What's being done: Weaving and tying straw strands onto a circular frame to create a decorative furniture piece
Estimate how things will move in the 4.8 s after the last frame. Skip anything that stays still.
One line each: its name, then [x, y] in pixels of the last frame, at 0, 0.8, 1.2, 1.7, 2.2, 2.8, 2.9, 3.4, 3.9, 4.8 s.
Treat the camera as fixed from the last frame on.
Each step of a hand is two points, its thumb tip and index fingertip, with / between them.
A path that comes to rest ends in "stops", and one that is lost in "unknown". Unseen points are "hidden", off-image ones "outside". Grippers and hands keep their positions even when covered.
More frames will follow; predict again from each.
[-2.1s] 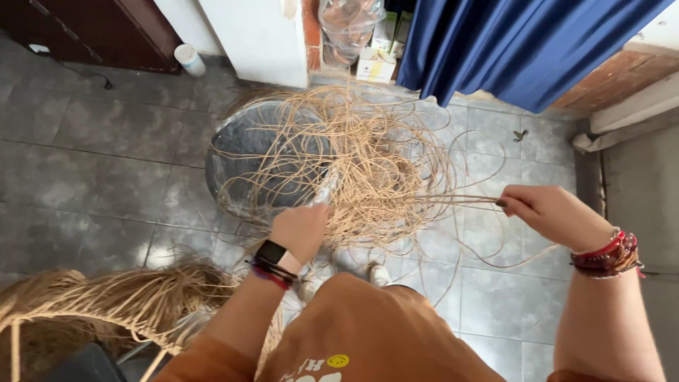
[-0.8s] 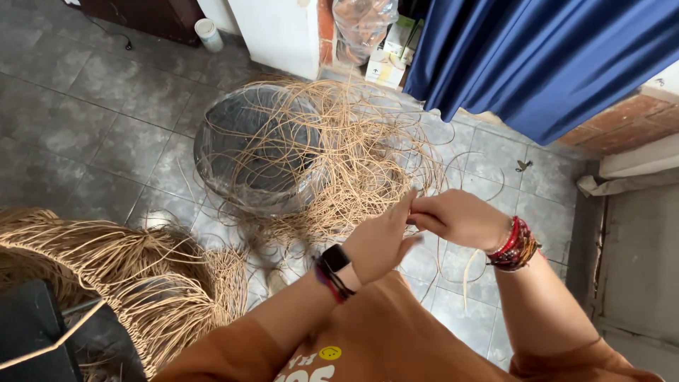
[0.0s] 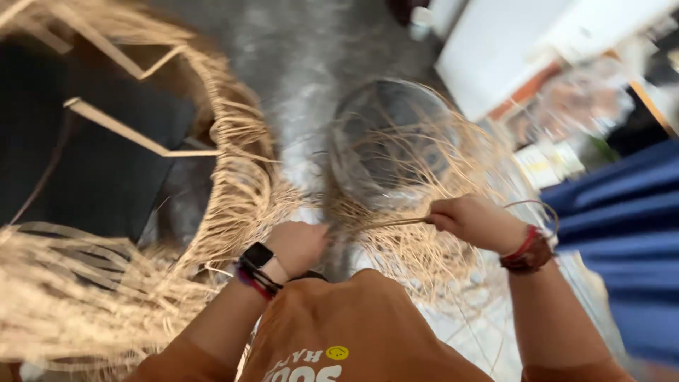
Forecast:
long tan straw strand: [393, 223] [155, 209] [108, 179] [55, 184] [73, 176] [78, 165] [83, 167] [88, 162] [74, 178] [86, 184]
left hand: [329, 242]/[326, 234] [104, 267]/[110, 258] [53, 256]/[32, 245] [107, 192]/[42, 193] [112, 190]/[114, 195] [70, 178]/[72, 178] [68, 167]/[67, 170] [80, 163]/[69, 171] [82, 179]/[86, 181] [119, 196]/[135, 196]
right hand: [428, 224]/[432, 230] [204, 172]/[207, 171] [106, 147]/[106, 154] [56, 166]/[62, 167] [74, 170]/[22, 162] [110, 170]/[113, 166] [93, 161]/[82, 163] [96, 163]/[85, 171] [107, 166]/[111, 175] [111, 174]/[111, 181]

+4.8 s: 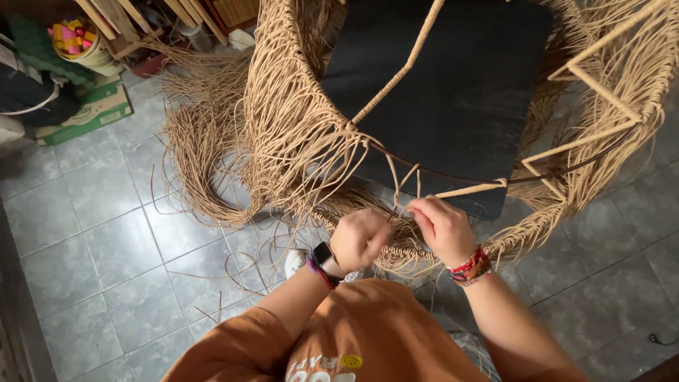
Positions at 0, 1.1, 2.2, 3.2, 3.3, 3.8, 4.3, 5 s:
long tan straw strand: [401, 191] [392, 192] [391, 192] [383, 172] [387, 177] [379, 172] [357, 147] [392, 154]
left hand: [389, 233]/[388, 242] [402, 247]/[404, 249] [388, 250]/[387, 257] [383, 220]/[389, 213] [367, 251]/[367, 247] [350, 250]/[344, 241] [338, 168]/[344, 149] [391, 109]/[392, 112]
right hand: [412, 211]/[405, 208] [396, 201]/[389, 196] [400, 198]/[382, 189] [385, 198]/[371, 184] [384, 202]/[373, 184] [381, 189]/[367, 183] [349, 168]/[340, 173] [396, 205]/[385, 214]

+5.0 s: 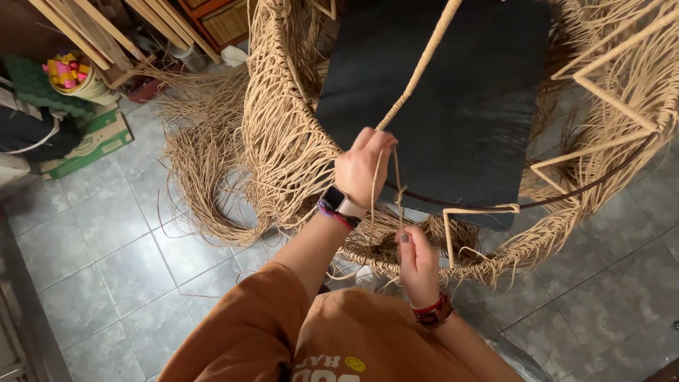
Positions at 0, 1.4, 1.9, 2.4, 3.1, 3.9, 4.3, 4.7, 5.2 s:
long tan straw strand: [399, 191] [377, 190] [304, 179] [331, 187] hidden hidden hidden hidden hidden
left hand: [394, 142]/[395, 143] [365, 229]/[379, 198] [269, 216]/[267, 202] [260, 218]/[258, 218] outside outside outside outside outside
right hand: [406, 235]/[396, 244] [393, 186]/[394, 178] [367, 171]/[373, 164] [375, 195]/[384, 168] outside outside outside outside outside

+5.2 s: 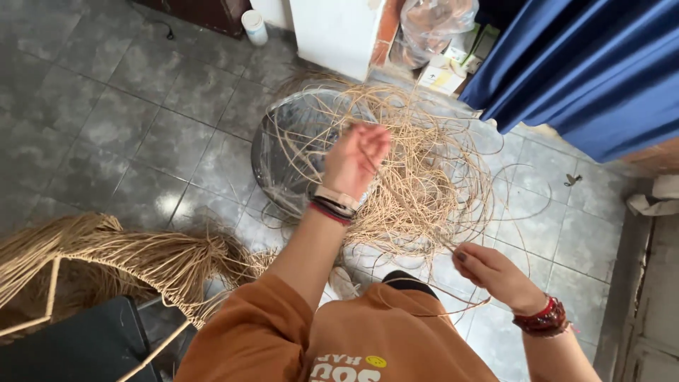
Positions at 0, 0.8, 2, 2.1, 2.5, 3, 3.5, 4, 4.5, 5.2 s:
long tan straw strand: [414, 210] [461, 229] [450, 217] [440, 222] [448, 216] [449, 220] [435, 198] [488, 206] [502, 218] [539, 245]
left hand: [359, 130]/[369, 134] [454, 250]/[456, 247] [452, 221]/[454, 231] [452, 248]/[447, 248] [440, 204]/[450, 197] [431, 272]/[430, 270] [393, 120]/[417, 129] [493, 205]/[512, 202] [512, 221]/[528, 209] [405, 164]/[404, 176]
right hand: [457, 252]/[450, 266] [463, 189]/[442, 187] [449, 220]/[430, 217] [436, 209]/[421, 216] [466, 236]/[460, 245] [461, 190]/[439, 191] [462, 254]/[450, 267] [496, 236]/[485, 216] [495, 232]/[506, 233] [572, 267]/[564, 279]

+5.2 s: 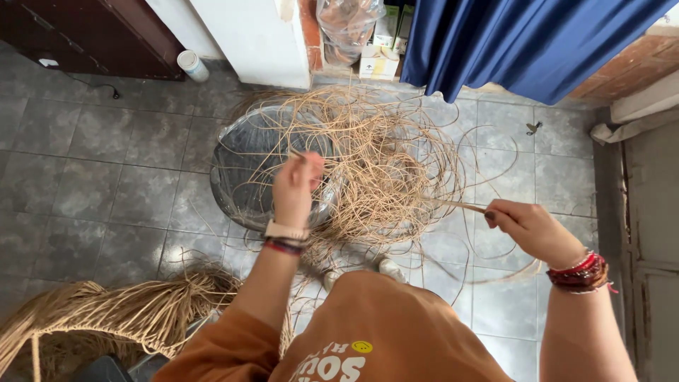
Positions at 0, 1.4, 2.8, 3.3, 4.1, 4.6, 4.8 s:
long tan straw strand: [451, 204] outside outside outside outside outside outside
left hand: [308, 162]/[312, 174] outside outside outside outside outside outside
right hand: [494, 215]/[491, 229] outside outside outside outside outside outside

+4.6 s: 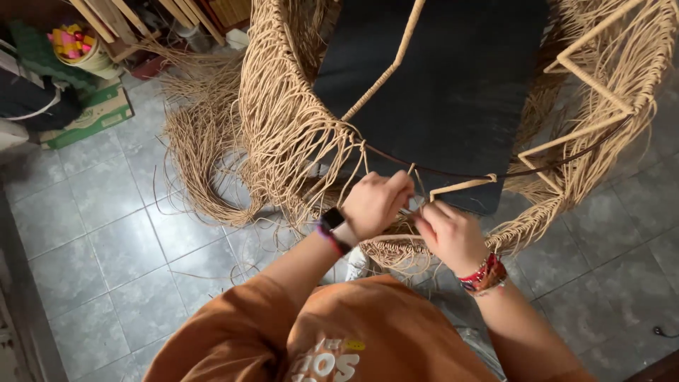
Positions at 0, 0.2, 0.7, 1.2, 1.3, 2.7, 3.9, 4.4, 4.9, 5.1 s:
long tan straw strand: [415, 183] [416, 180] [394, 189] [387, 186] [390, 189] [383, 191] [379, 180] [382, 181] [376, 184] [374, 182]
left hand: [406, 196]/[407, 195] [420, 183]/[416, 173] [394, 238]/[388, 242] [389, 211]/[379, 199] [394, 227]/[390, 230] [386, 249]/[380, 255] [381, 232]/[388, 234] [369, 252]/[366, 255] [366, 252]/[359, 251] [375, 224]/[375, 225]
right hand: [420, 219]/[417, 215] [428, 203]/[422, 196] [401, 212]/[400, 212] [394, 207]/[392, 201] [398, 210]/[393, 202] [386, 206]/[374, 193] [387, 200]/[378, 192] [387, 199]/[376, 193] [381, 197]/[370, 192] [381, 196]/[373, 189]

